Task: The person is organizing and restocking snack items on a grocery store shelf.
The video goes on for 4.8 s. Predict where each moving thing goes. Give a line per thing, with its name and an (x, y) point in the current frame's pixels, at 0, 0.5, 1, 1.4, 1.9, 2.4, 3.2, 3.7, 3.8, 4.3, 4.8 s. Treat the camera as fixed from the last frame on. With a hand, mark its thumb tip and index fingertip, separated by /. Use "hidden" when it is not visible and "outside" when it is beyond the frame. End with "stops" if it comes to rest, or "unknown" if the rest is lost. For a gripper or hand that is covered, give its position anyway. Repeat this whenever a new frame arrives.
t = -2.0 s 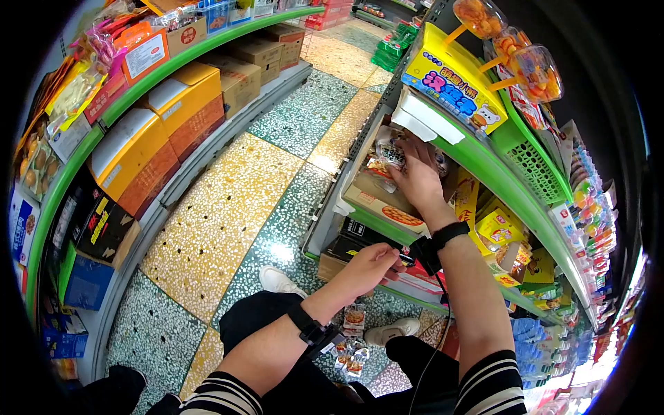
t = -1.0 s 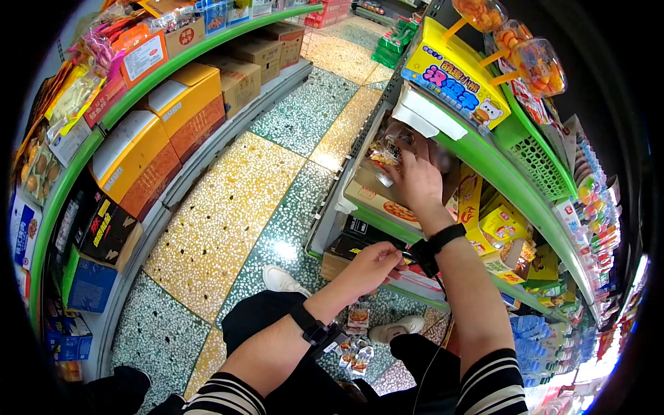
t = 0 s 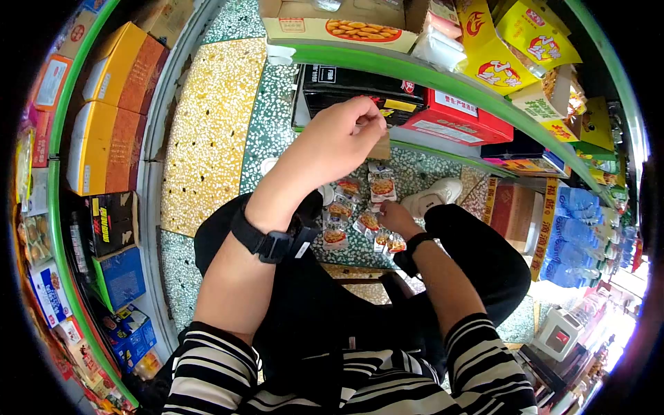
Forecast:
silver peanut snack packet: hidden hidden hidden (419, 180) (471, 158) (460, 141) (461, 150) (459, 145) (456, 146) (455, 165) (437, 170)
silver peanut snack packet: hidden hidden hidden (394, 210) (451, 186) (492, 207) (490, 189) (494, 185) (489, 187) (480, 195) (447, 202)
left hand: (380, 124)/(376, 128) (383, 119)/(384, 122) (388, 123)/(386, 127) (405, 144)/(398, 142) (448, 176)/(452, 160) (442, 143)/(438, 127) (447, 154)/(445, 136) (443, 153)/(443, 131) (442, 155)/(441, 130) (440, 165)/(437, 158) (447, 158)/(439, 164)
right hand: (377, 217)/(382, 211) (356, 195)/(347, 178) (362, 186)/(363, 185) (438, 206)/(439, 197) (486, 193)/(492, 190) (514, 181)/(514, 177) (513, 167)/(510, 161) (516, 175)/(516, 153) (505, 174)/(507, 155) (488, 184)/(496, 164) (456, 190)/(466, 176)

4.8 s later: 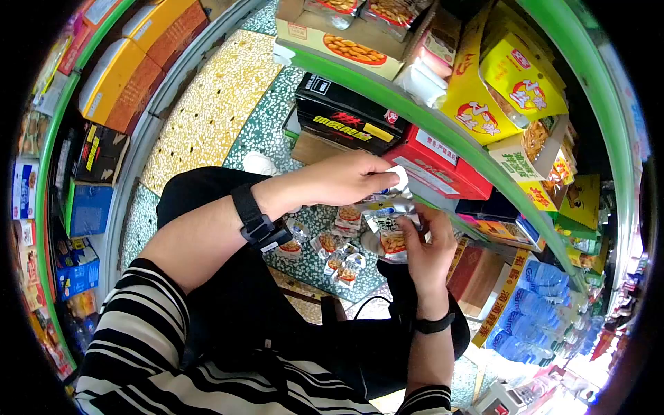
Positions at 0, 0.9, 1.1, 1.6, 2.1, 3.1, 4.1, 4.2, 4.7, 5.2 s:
silver peanut snack packet: (386, 193) (390, 182) (390, 187) (381, 203) (378, 227) (303, 130) outside (395, 1) (395, 15) (397, 18)
silver peanut snack packet: (391, 230) (378, 216) (381, 222) (369, 229) (411, 198) (352, 119) outside (407, 4) (402, 17) (403, 20)
left hand: (398, 183)/(392, 189) (386, 187)/(385, 180) (388, 186)/(379, 190) (376, 193)/(374, 192) (401, 217)/(393, 179) (303, 142)/(307, 110) (283, 83)/(292, 103) (282, 82)/(291, 104) (281, 89)/(281, 111) (291, 95)/(294, 115)
right hand: (404, 221)/(417, 210) (375, 234)/(400, 204) (381, 237)/(393, 215) (377, 253)/(388, 213) (400, 211)/(422, 185) (320, 99)/(334, 73) outside outside (402, 7)/outside outside

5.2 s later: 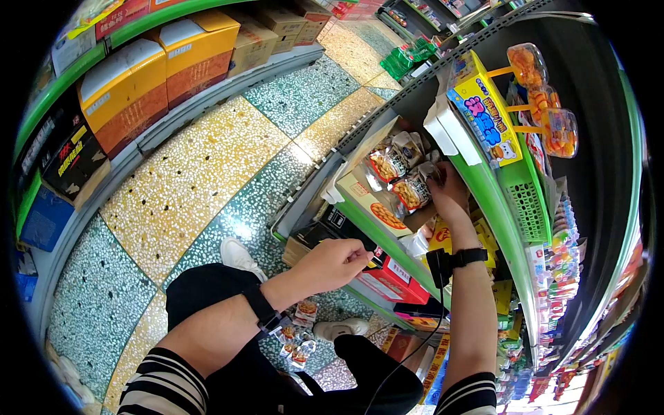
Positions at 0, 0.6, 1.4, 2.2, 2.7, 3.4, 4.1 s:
bunch of silver peanut packets: hidden hidden hidden hidden (326, 325) (328, 321) (367, 303)
left hand: (370, 258)/(359, 266) (371, 266)/(359, 271) (368, 269)/(359, 271) (357, 266)/(351, 265) (342, 304)/(340, 292) (349, 303)/(351, 293) (346, 304)/(349, 293)
right hand: (431, 180)/(441, 165) (412, 168)/(431, 148) (410, 158)/(419, 145) (395, 265)/(402, 258) (286, 343)/(289, 343) (262, 319)/(263, 321) (324, 303)/(326, 299)

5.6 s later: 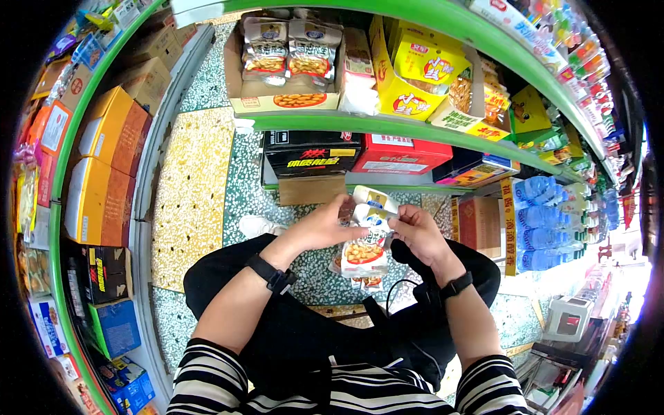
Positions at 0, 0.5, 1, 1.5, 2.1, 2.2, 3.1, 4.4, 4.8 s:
bunch of silver peanut packets: (366, 239) (327, 237) (379, 249) (387, 243) (375, 246) (375, 254) (330, 224) (280, 173) (270, 160)
left hand: (363, 233)/(353, 201) (351, 236)/(348, 189) (349, 237)/(343, 198) (350, 240)/(350, 211) (351, 242)/(352, 223) (349, 247)/(350, 233) (342, 224)/(350, 213) (292, 190)/(310, 176) (281, 177)/(301, 166)
right hand: (390, 221)/(390, 222) (380, 190)/(387, 190) (357, 196)/(367, 190) (369, 195)/(387, 186) (356, 201)/(372, 191) (357, 197)/(367, 188) (369, 159)/(367, 172) (327, 168)/(334, 126) (309, 156)/(313, 110)

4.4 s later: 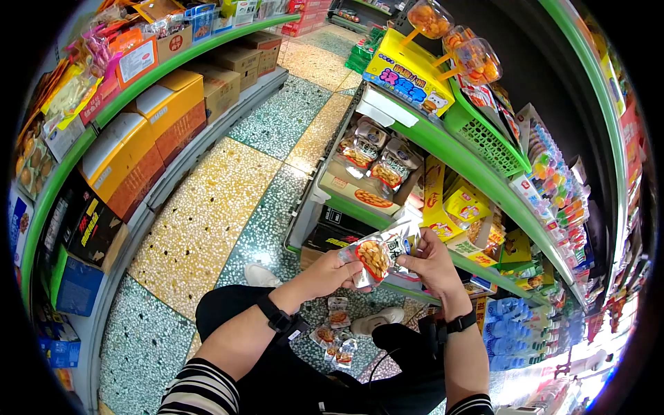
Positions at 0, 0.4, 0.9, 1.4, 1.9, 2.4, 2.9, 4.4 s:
bunch of silver peanut packets: (382, 253) (381, 243) (382, 230) (386, 159) (358, 154) stops
left hand: (363, 265)/(374, 259) (360, 254)/(371, 250) (355, 246)/(367, 244) (365, 262)/(368, 270) (364, 263)/(368, 271) (365, 266)/(368, 272) (365, 268)/(367, 275) (375, 280)/(373, 286)
right hand: (398, 259)/(406, 233) (396, 248)/(401, 219) (389, 240)/(396, 208) (384, 170)/(403, 148) (359, 164)/(372, 132) (357, 157)/(369, 121) (361, 159)/(369, 125) (343, 323)/(353, 318)

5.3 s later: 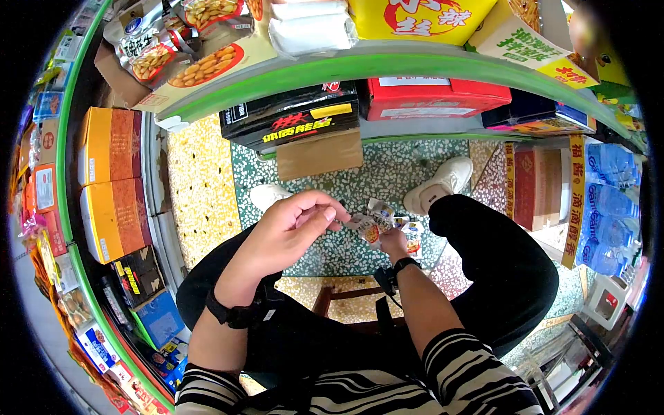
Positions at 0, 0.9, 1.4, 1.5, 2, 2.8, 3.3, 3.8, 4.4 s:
bunch of silver peanut packets: (376, 222) (345, 249) (283, 252) (280, 240) (260, 240) (283, 259) (305, 246) (274, 249) (282, 251)
left hand: (334, 213)/(342, 214) (295, 202)/(319, 203) (232, 237)/(263, 217) (224, 225)/(264, 207) (241, 261)/(235, 190) (274, 301)/(271, 217) (318, 284)/(309, 209) (286, 290)/(310, 245) (285, 297)/(308, 258)
right hand: (379, 236)/(380, 237) (378, 256)/(382, 255) (330, 244)/(335, 246) (324, 237)/(326, 239) (304, 250)/(311, 252) (289, 205)/(289, 183) (295, 213)/(295, 195) (264, 230)/(286, 198) (291, 225)/(293, 207)

